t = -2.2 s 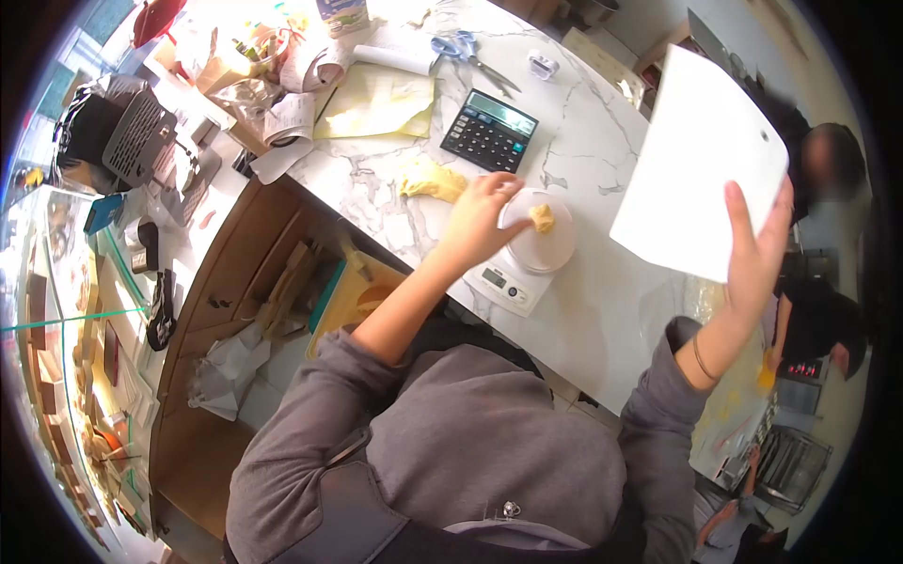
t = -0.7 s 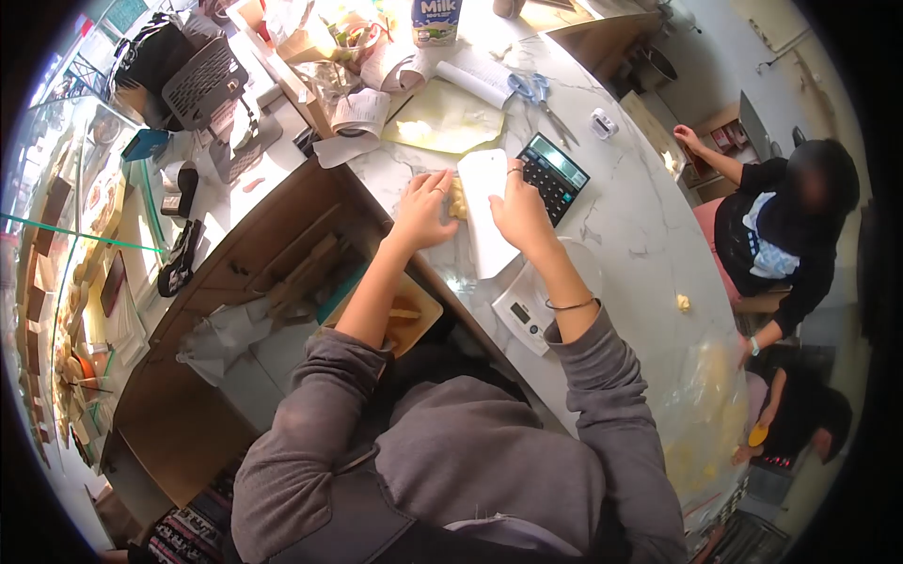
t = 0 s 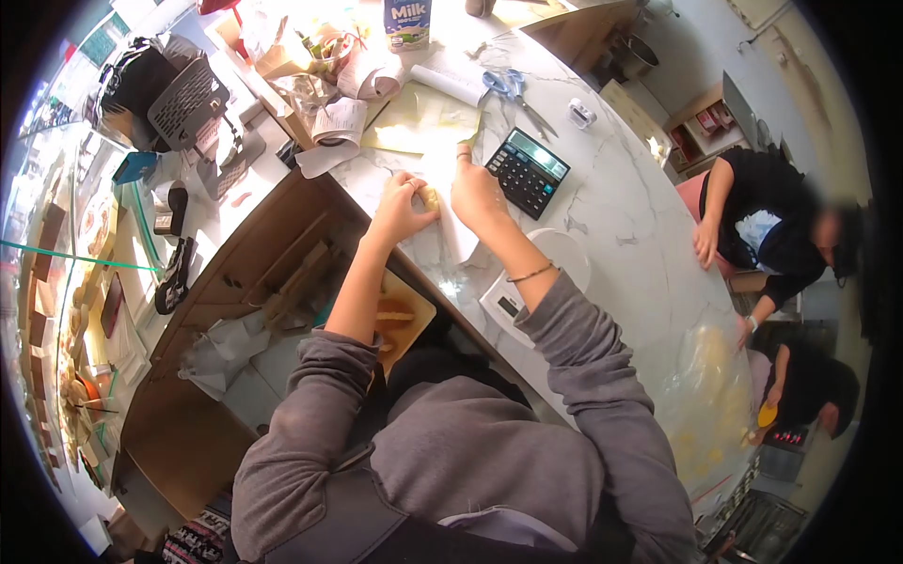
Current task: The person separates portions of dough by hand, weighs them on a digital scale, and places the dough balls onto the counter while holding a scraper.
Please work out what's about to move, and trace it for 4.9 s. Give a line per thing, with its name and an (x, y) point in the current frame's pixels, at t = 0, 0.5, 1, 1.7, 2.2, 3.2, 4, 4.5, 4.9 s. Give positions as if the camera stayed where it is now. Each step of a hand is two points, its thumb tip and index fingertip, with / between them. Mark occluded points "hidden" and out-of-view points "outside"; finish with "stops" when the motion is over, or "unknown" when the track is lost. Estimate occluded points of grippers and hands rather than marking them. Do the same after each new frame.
white plastic dough scraper: (457, 219) (611, 253) (655, 307) (459, 242) (458, 252) (674, 376) (679, 370) stops
large yellow dough log: (466, 208) (492, 219) stops
small yellow dough piece: (427, 197) (505, 223) (562, 268) (562, 268) (562, 268) (568, 272) (576, 276) stops
left hand: (433, 214)/(426, 184) (503, 239)/(506, 218) (489, 214)/(495, 178) (431, 220)/(430, 213) (428, 219)/(416, 214) (564, 275)/(575, 261) (519, 248)/(529, 225) (524, 240)/(532, 219) (520, 238)/(530, 218)
right hand: (456, 178)/(469, 150) (632, 250)/(658, 218) (679, 311)/(699, 285) (464, 216)/(481, 179) (454, 218)/(463, 177) (696, 390)/(712, 374) (702, 381)/(719, 364) unknown

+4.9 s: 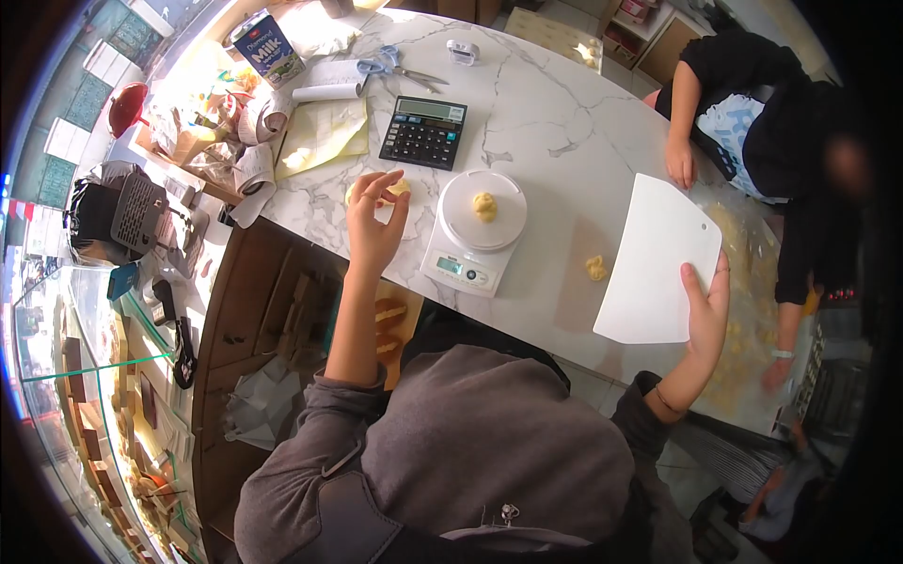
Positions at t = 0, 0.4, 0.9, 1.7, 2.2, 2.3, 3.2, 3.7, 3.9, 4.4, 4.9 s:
white plastic dough scraper: (656, 262) (664, 266) (688, 302) (580, 258) (362, 209) (357, 213) (583, 213) (748, 380) (763, 459) (675, 390) (673, 373)
large yellow dough log: (378, 190) (378, 190) (378, 190) (378, 190) (354, 196) (352, 196) (384, 189) stops
small yellow dough piece: (484, 207) (484, 207) (547, 224) (569, 232) (578, 235) stops
left hand: (405, 196)/(403, 173) (443, 189)/(450, 173) (543, 225)/(546, 214) (384, 202)/(365, 177) (362, 213)/(342, 185) (364, 212)/(345, 185) (438, 213)/(434, 196) (506, 220)/(528, 196) (569, 280)/(586, 272) (624, 340)/(625, 313) (660, 341)/(646, 329)
right hand: (688, 265)/(703, 238) (696, 270)/(711, 243) (716, 310)/(732, 289) (609, 259)/(629, 219) (356, 186)/(357, 150) (349, 188)/(348, 153) (609, 209)/(633, 164) (760, 409)/(768, 398) (755, 470)/(759, 448) (690, 403)/(678, 386) (691, 388)/(683, 377)

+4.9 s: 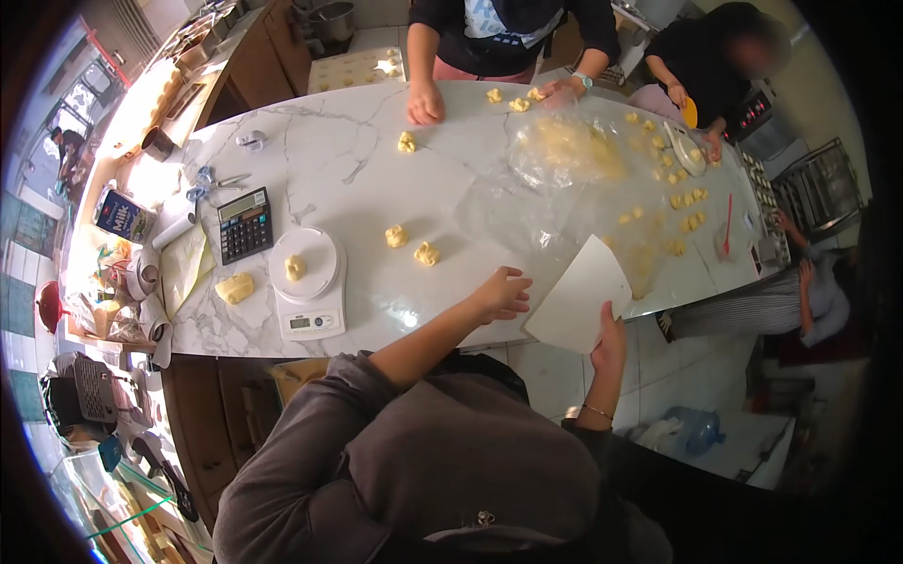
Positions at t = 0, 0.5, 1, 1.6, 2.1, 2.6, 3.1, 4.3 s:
white plastic dough scraper: (580, 298) (567, 293) (499, 281) (496, 295) (523, 251) (328, 261) (220, 304) (260, 171)
clear plastic sheet: (519, 226) (526, 218) (417, 256) (419, 239) stops
left hand: (532, 279)/(521, 275) (520, 266)/(519, 260) (359, 270)/(357, 254) (398, 248)/(376, 210) (321, 307)/(307, 290) (234, 316)/(218, 307) (227, 311)/(218, 304) (272, 277)/(270, 267)
right hand: (606, 299)/(598, 293) (596, 299)/(571, 290) (521, 273)/(477, 275) (525, 290)/(501, 287) (550, 253)/(534, 248) (344, 249)/(353, 217) (211, 295)/(199, 267) (264, 156)/(273, 106)

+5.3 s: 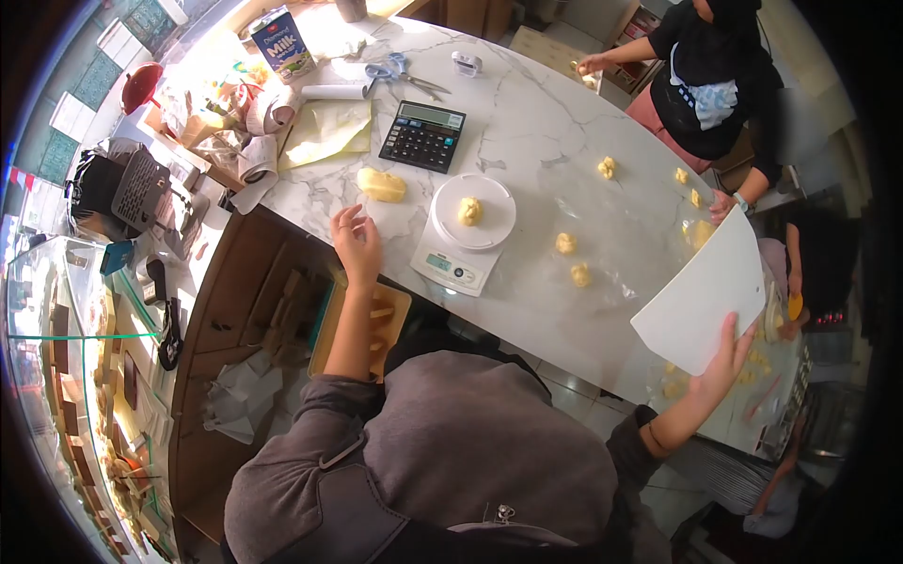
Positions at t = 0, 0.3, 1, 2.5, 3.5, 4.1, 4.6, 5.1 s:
white plastic dough scraper: (704, 292) (705, 303) (709, 320) (691, 331) (480, 187) (374, 182) (378, 199) (577, 195)
large yellow dough log: (381, 185) (381, 185) (381, 185) (381, 185) (380, 186) (358, 187) (369, 186) (380, 185)
small yellow dough piece: (468, 210) (468, 210) (468, 210) (546, 280) (539, 272) stops
small yellow dough piece: hidden hidden hidden hidden hidden hidden (348, 210) (480, 200)
left hand: (369, 221)/(362, 207) (377, 219)/(371, 204) (443, 216)/(454, 197) (552, 292)/(550, 284) (371, 199)/(363, 162) (365, 202)/(355, 172) (351, 216)/(338, 202) (471, 216)/(481, 188)
right hand: (734, 316)/(747, 305) (735, 327)/(744, 316) (738, 340)/(742, 329) (718, 342)/(720, 330) (502, 185)/(518, 147) (376, 171)/(383, 136) (385, 184)/(396, 145) (605, 195)/(620, 162)

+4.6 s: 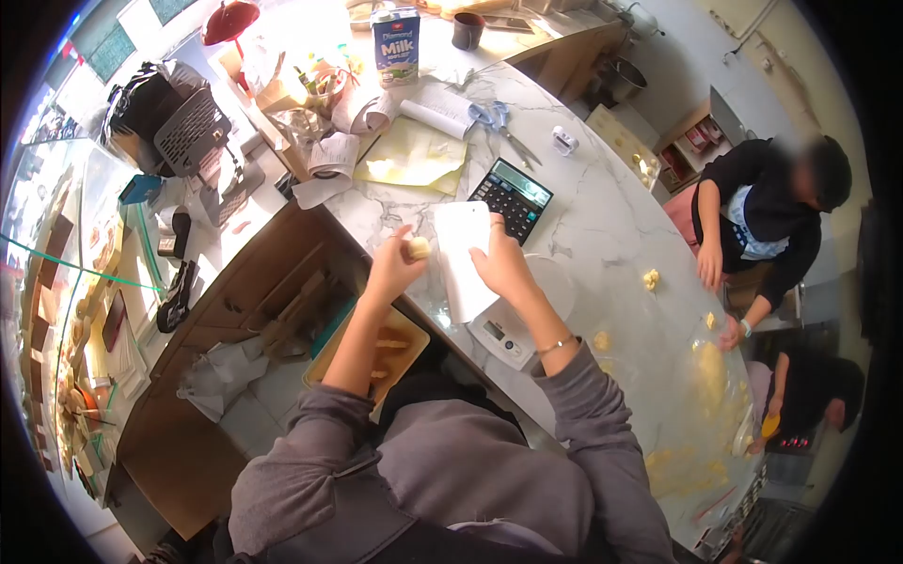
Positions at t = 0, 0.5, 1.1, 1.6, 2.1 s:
white plastic dough scraper: (464, 257) (649, 323) (677, 360) (659, 360) (657, 362)
small yellow dough piece: (418, 248) (548, 285) (536, 282) stops
left hand: (426, 259)/(416, 239) (542, 301)/(559, 278) (437, 210)/(438, 195) (447, 222)/(450, 216) (437, 225)/(447, 214)
right hand: (477, 245)/(498, 211) (672, 332)/(688, 306) (701, 377)/(718, 356) (686, 377)/(701, 358) (682, 379)/(698, 360)

